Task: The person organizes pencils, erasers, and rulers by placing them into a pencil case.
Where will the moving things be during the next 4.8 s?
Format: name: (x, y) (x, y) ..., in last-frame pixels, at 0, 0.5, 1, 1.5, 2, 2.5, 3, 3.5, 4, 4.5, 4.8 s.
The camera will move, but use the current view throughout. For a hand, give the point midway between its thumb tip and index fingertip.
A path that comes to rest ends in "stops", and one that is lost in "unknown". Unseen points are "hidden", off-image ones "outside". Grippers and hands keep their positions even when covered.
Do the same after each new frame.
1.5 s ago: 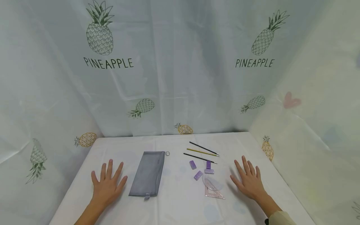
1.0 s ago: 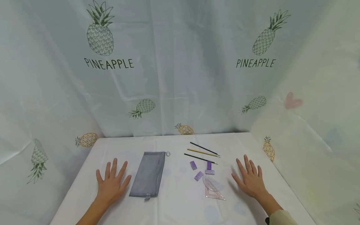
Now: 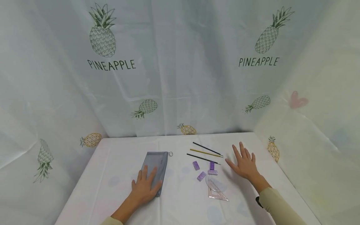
dark blue pencil: (208, 149) (208, 149) (208, 148) (207, 148) (208, 149) (210, 148) (213, 146) (216, 146) (219, 145) (211, 144) (203, 144)
right hand: (233, 155) (228, 149) (226, 154) (223, 156) (222, 156) (224, 157) (227, 158) (228, 159) (229, 159) (218, 160) (210, 162)

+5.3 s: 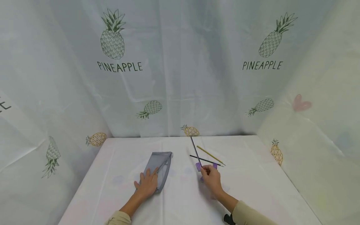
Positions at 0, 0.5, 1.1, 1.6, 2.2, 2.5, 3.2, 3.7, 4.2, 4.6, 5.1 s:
dark blue pencil: (196, 153) (184, 167) (172, 174) (163, 169) (155, 167) (154, 167) (151, 167) stops
right hand: (202, 172) (190, 186) (177, 192) (168, 185) (157, 182) (156, 184) (158, 182) (163, 172) (166, 177) (177, 171) (196, 164)

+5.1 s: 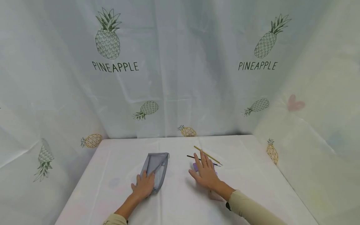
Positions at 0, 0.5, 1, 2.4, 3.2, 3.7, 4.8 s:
yellow pencil: (208, 156) (208, 156) (208, 156) (207, 154) (210, 152) (212, 151) (200, 149)
right hand: (193, 164) (211, 158) (220, 157) (222, 165) (224, 166) (225, 165) (210, 164)

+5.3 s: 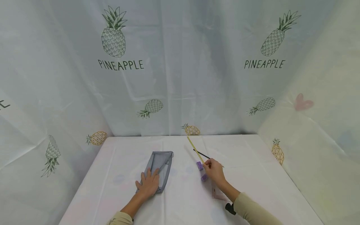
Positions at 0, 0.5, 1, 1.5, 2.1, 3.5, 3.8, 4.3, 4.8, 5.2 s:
yellow pencil: (196, 152) (184, 161) (179, 167) (174, 170) (158, 168) (152, 167) stops
right hand: (205, 168) (192, 177) (186, 184) (180, 185) (163, 183) (165, 177) (167, 177) (168, 178) (171, 180) (176, 178)

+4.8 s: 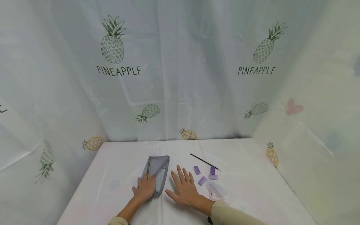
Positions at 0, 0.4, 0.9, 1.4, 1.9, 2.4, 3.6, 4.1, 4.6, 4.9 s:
right hand: (169, 183) (173, 182) (189, 174) (204, 169) (216, 167) (221, 163) (220, 170) stops

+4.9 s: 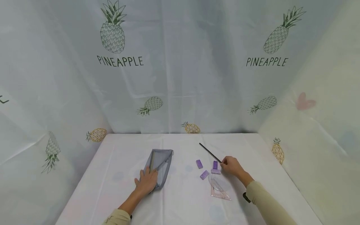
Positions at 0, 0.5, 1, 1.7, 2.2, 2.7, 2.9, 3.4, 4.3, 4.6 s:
black pencil: (212, 154) (217, 149) (210, 146) (192, 154) (182, 164) (176, 166) (175, 167) (168, 166) (155, 165) (155, 165)
right hand: (224, 167) (227, 164) (218, 162) (200, 171) (190, 181) (184, 185) (182, 185) (171, 183) (158, 184) (158, 185)

